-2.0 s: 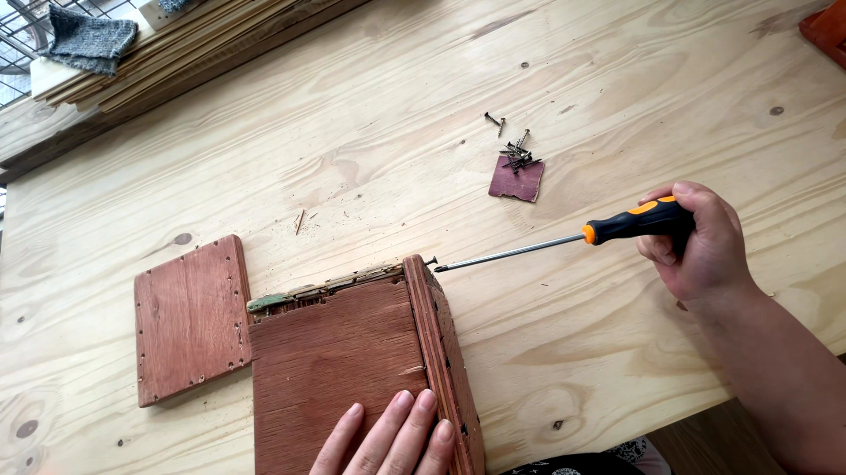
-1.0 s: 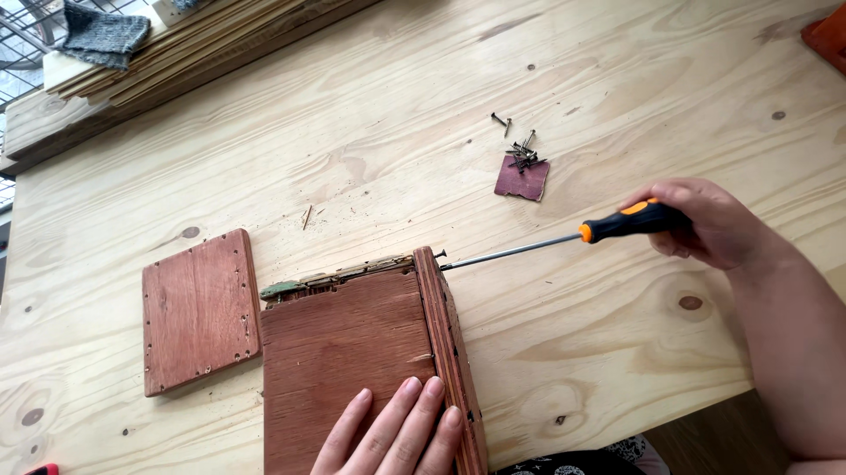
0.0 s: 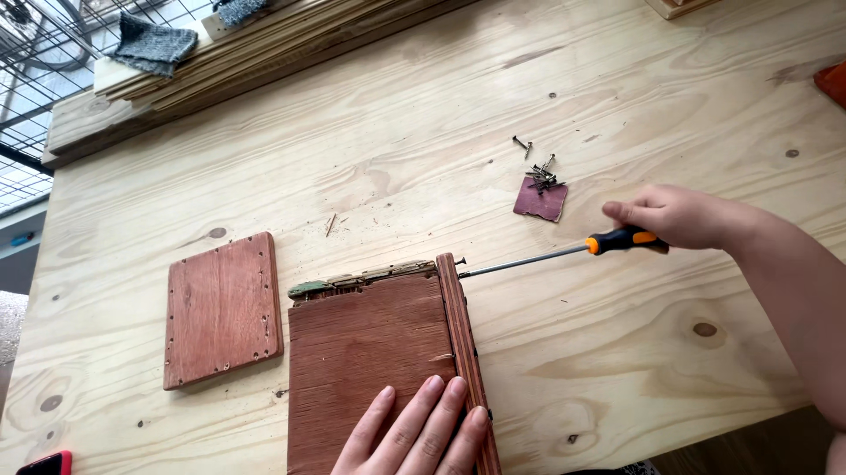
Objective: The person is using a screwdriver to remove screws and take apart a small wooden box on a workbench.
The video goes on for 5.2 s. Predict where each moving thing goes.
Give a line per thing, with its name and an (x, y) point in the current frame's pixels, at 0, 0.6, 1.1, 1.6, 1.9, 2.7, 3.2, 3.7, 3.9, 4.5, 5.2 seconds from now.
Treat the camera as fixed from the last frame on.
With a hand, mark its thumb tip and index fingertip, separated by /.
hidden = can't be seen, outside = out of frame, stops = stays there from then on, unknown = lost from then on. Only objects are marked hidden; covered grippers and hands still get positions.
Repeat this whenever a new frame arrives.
black and orange screwdriver: (598, 244) (596, 245) (600, 250) (603, 257) (608, 241) (606, 251) (605, 244) (607, 254) (611, 260) (612, 261) (611, 253)
left hand: (467, 446)/(479, 407) (462, 446)/(476, 402) (459, 452)/(476, 399) (458, 443)/(474, 398) (460, 445)/(473, 399) (361, 325)/(340, 271) (364, 331)/(342, 272) stops
right hand: (602, 209)/(655, 241) (602, 210)/(624, 249) (609, 210)/(626, 265) (611, 218)/(627, 275) (655, 238)/(657, 227) (649, 218)/(669, 257) (650, 194)/(653, 236) (639, 226)/(661, 259) (631, 236)/(649, 284) (623, 235)/(629, 284) (640, 226)/(658, 243)

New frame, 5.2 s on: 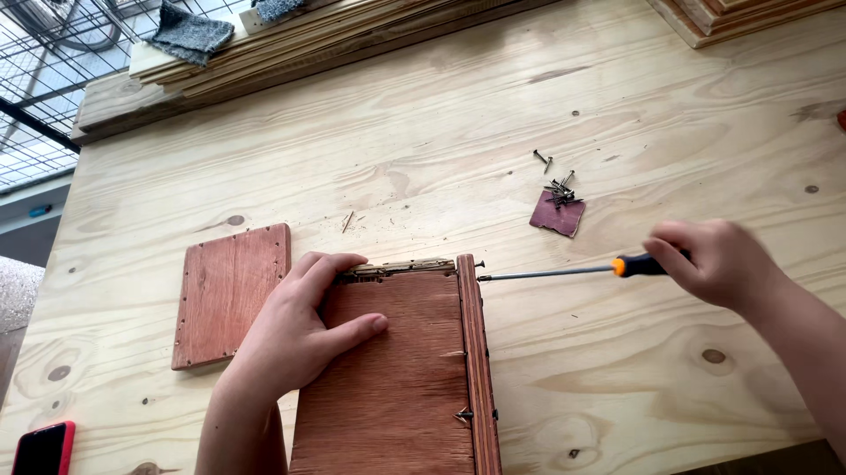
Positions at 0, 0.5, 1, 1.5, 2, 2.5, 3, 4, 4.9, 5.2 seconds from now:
right hand: (653, 242)/(670, 261) (641, 237)/(665, 272) (726, 217)/(689, 225) (695, 224)/(675, 229) (711, 250)/(696, 227) (714, 232)/(688, 231) (717, 247)/(697, 225) (709, 209)/(652, 243) (687, 228)/(657, 250) (725, 212)/(654, 243)

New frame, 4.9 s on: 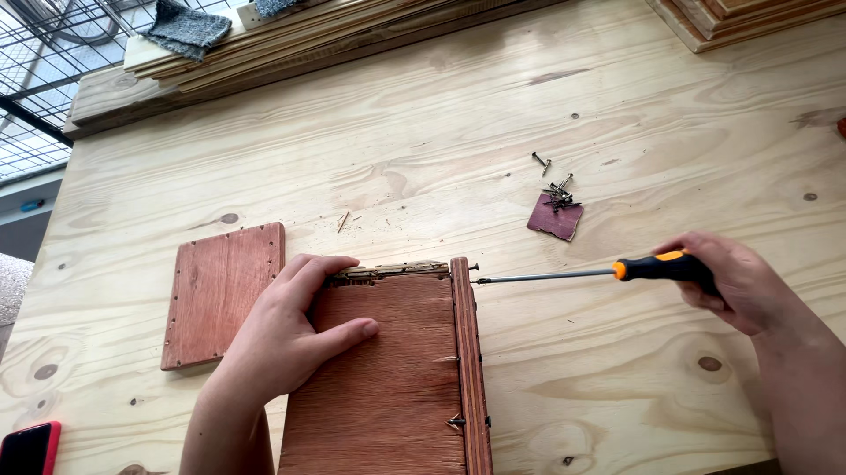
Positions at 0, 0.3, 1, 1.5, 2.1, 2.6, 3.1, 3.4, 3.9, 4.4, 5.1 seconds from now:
black and orange screwdriver: (623, 269) (620, 264) (632, 250) (622, 263) (639, 266) (626, 264) (632, 259) stops
right hand: (687, 234)/(657, 256) (726, 218)/(654, 249) (730, 243)/(698, 219) (696, 228)/(660, 245) (737, 247)/(701, 230) (710, 222)/(656, 247) (719, 232)/(685, 222) (726, 236)/(695, 224) (755, 228)/(683, 236) (749, 241)/(682, 222) (736, 226)/(673, 232)

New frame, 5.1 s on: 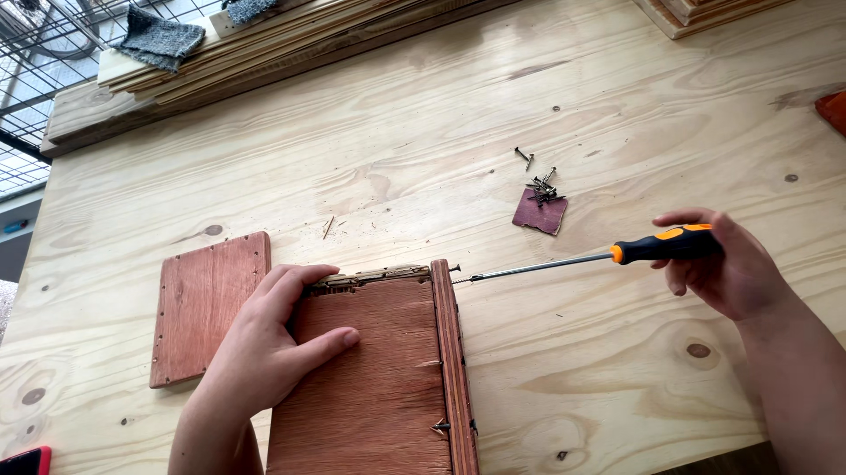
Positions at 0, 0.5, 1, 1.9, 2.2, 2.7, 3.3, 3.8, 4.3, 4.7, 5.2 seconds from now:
black and orange screwdriver: (620, 252) (604, 267) (601, 267) (605, 269) (599, 265) stops
right hand: (717, 213)/(656, 222) (677, 234)/(650, 243) (678, 234)/(648, 244) (692, 240)/(664, 247) (682, 226)/(642, 242) (680, 265)/(655, 224) (679, 259)/(659, 228) (670, 226)/(632, 239) (683, 245)/(645, 229) (678, 240)/(645, 225) (685, 231)/(645, 237)

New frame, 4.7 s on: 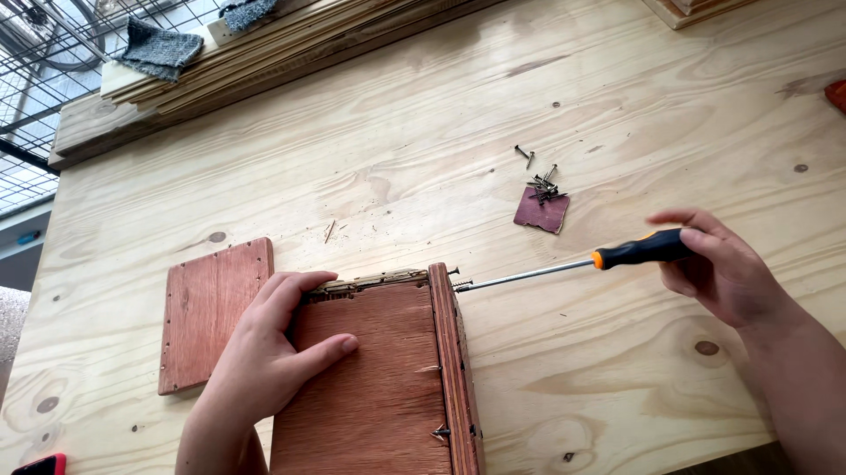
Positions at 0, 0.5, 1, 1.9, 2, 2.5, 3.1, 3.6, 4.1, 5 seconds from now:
right hand: (683, 236)/(649, 222) (690, 227)/(650, 233) (705, 218)/(652, 237) (692, 221)/(649, 231) (693, 247)/(667, 216) (696, 234)/(665, 213) (697, 234)/(671, 213) (703, 221)/(669, 224) (696, 231)/(663, 217) (716, 235)/(661, 213)

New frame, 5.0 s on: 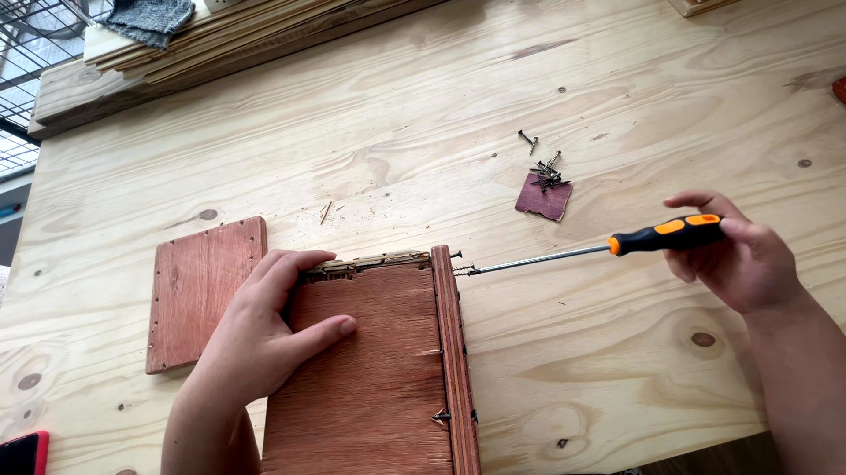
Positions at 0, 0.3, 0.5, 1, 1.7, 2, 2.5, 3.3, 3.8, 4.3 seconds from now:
black and orange screwdriver: (617, 244) (621, 248) (619, 249) (618, 248) (617, 256) (597, 262) (592, 265) (593, 264) (595, 266) (566, 272)
right hand: (724, 226)/(668, 203) (721, 236)/(674, 209) (704, 211)/(667, 213) (709, 208)/(650, 205) (688, 217)/(663, 230) (670, 226)/(642, 239) (666, 228)/(638, 242) (664, 216)/(634, 241) (672, 223)/(641, 242) (632, 244)/(605, 256)

